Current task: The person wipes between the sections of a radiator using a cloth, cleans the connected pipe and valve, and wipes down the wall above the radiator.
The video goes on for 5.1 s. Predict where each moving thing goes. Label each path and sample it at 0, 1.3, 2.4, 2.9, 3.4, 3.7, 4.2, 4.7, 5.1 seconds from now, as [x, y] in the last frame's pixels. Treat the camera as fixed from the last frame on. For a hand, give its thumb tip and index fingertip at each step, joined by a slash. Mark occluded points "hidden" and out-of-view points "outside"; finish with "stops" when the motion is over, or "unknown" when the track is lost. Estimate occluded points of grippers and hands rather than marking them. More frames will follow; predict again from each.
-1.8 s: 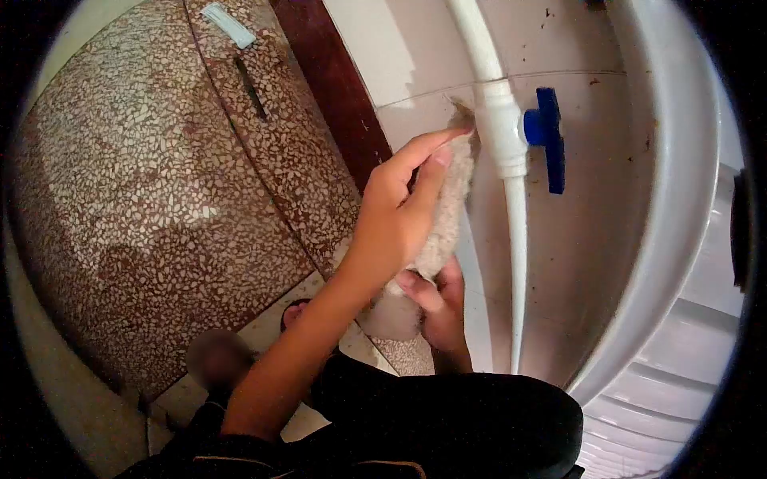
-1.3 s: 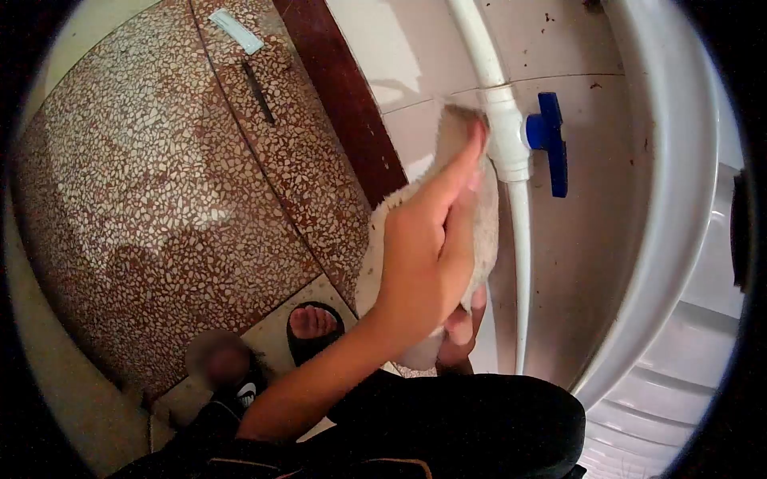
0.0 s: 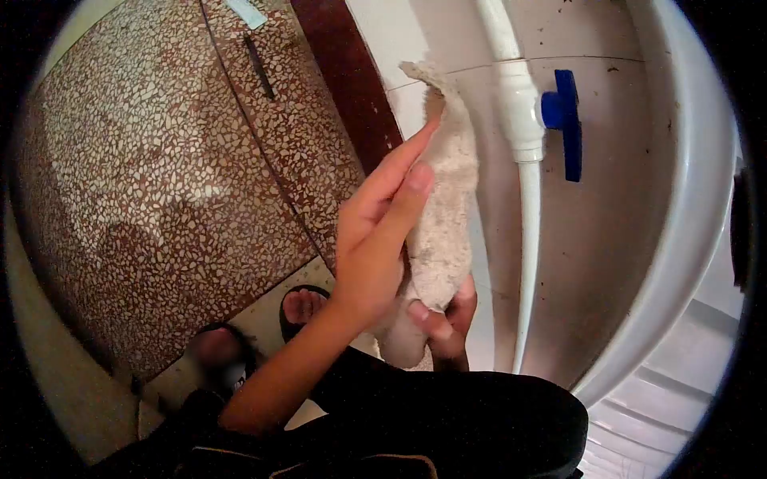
beige cleaning cloth: [441, 222] [442, 189] [393, 193] [539, 280] [508, 294] [487, 285] [519, 241] [506, 247] [499, 238]
left hand: [430, 171]/[439, 130] [472, 196]/[501, 144] [464, 211]/[489, 177] [500, 269]/[509, 199] [483, 268]/[493, 214] [489, 274]/[498, 248] [508, 214]/[502, 210] [527, 194]/[515, 189] [514, 177]/[506, 172]
right hand: [408, 314]/[425, 237] [434, 292]/[454, 228] [407, 291]/[421, 233] [567, 305]/[593, 292] [583, 294]/[563, 273] [466, 291]/[503, 253] [546, 241]/[570, 236] [537, 235]/[551, 191] [536, 205]/[543, 168]

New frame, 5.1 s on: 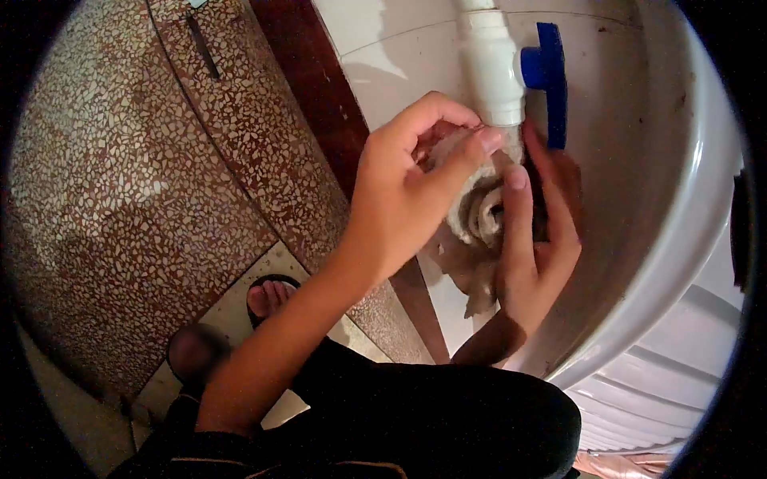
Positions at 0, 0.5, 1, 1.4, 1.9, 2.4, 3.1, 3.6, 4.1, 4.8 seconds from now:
beige cleaning cloth: [477, 216] [470, 218] [437, 195] [448, 231] [493, 221] [476, 214] [466, 197] [458, 192] [461, 206] [468, 193]
left hand: [493, 144]/[482, 139] [467, 132]/[468, 122] [397, 165]/[396, 158] [440, 187]/[440, 157] [510, 156]/[493, 142] [497, 144]/[480, 128] [462, 128]/[461, 120] [445, 133]/[445, 124] [488, 163]/[477, 132] [465, 153]/[464, 129]
right hand: [519, 177]/[525, 134] [521, 166]/[526, 130] [501, 163]/[527, 127] [456, 269]/[468, 273] [521, 217]/[545, 180] [522, 176]/[526, 136] [502, 139]/[528, 127] [495, 145]/[532, 132] [504, 166]/[524, 131] [505, 165]/[528, 121]

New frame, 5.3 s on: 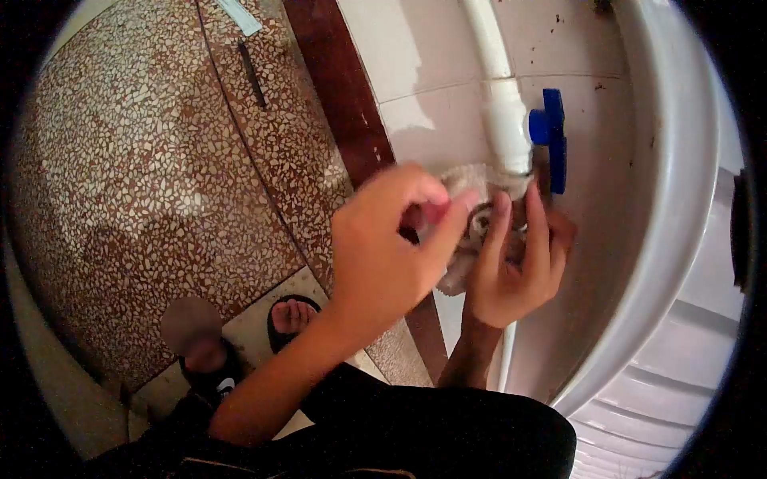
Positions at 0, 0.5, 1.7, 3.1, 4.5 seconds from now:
beige cleaning cloth: [476, 228] [445, 138] outside [385, 177] [424, 28]
left hand: [460, 206]/[442, 187] [412, 80]/[423, 83] unknown
right hand: [507, 208]/[532, 183] [426, 251]/[451, 220] [377, 163]/[362, 121] [403, 180]/[405, 172] [353, 233]/[353, 201]

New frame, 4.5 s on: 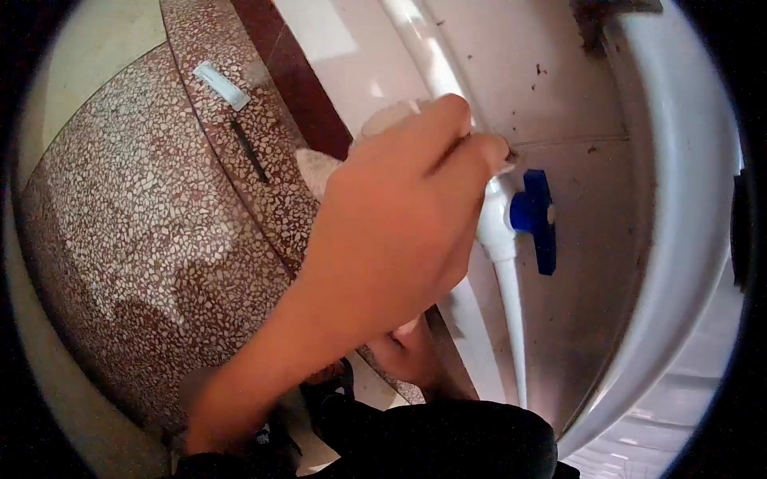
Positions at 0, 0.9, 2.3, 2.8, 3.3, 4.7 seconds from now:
beige cleaning cloth: [378, 134] [453, 203] [413, 244] [439, 234] [425, 209] [436, 198]
left hand: [466, 177]/[500, 152] [452, 198]/[479, 160] [387, 185]/[396, 164] [432, 175]/[443, 160] [405, 148]/[417, 127] [437, 130]/[439, 105]
right hand: [352, 321]/[350, 291] [352, 344]/[341, 325] [363, 355]/[357, 349] [351, 359]/[347, 351] [336, 361]/[327, 341] [334, 369]/[331, 362]

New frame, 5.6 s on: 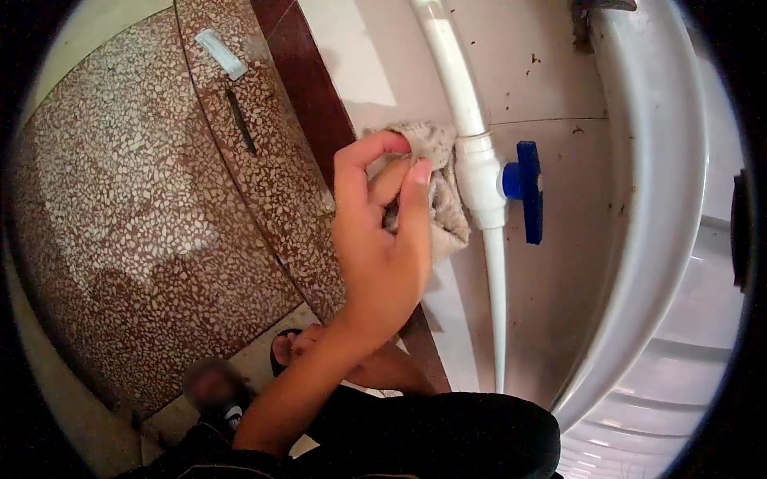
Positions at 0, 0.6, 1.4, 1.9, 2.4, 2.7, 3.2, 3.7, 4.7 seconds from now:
beige cleaning cloth: [434, 192] [399, 141] [422, 110] [409, 221] [380, 285] [465, 319] [486, 295] [479, 293] [363, 298]
left hand: [424, 170]/[393, 143] [433, 182]/[430, 139] [469, 166]/[498, 126] [402, 196]/[393, 155] [354, 252]/[362, 265] [451, 352]/[438, 307] [490, 290]/[471, 268] [469, 308]/[467, 286] [340, 216]/[328, 238]
right hand: [316, 358]/[300, 339] [310, 357]/[299, 339] [305, 354]/[296, 335] [309, 354]/[295, 328] [403, 291]/[387, 255] [449, 350]/[490, 320] [500, 314]/[510, 299] [477, 317]/[486, 302] [362, 296]/[376, 270]

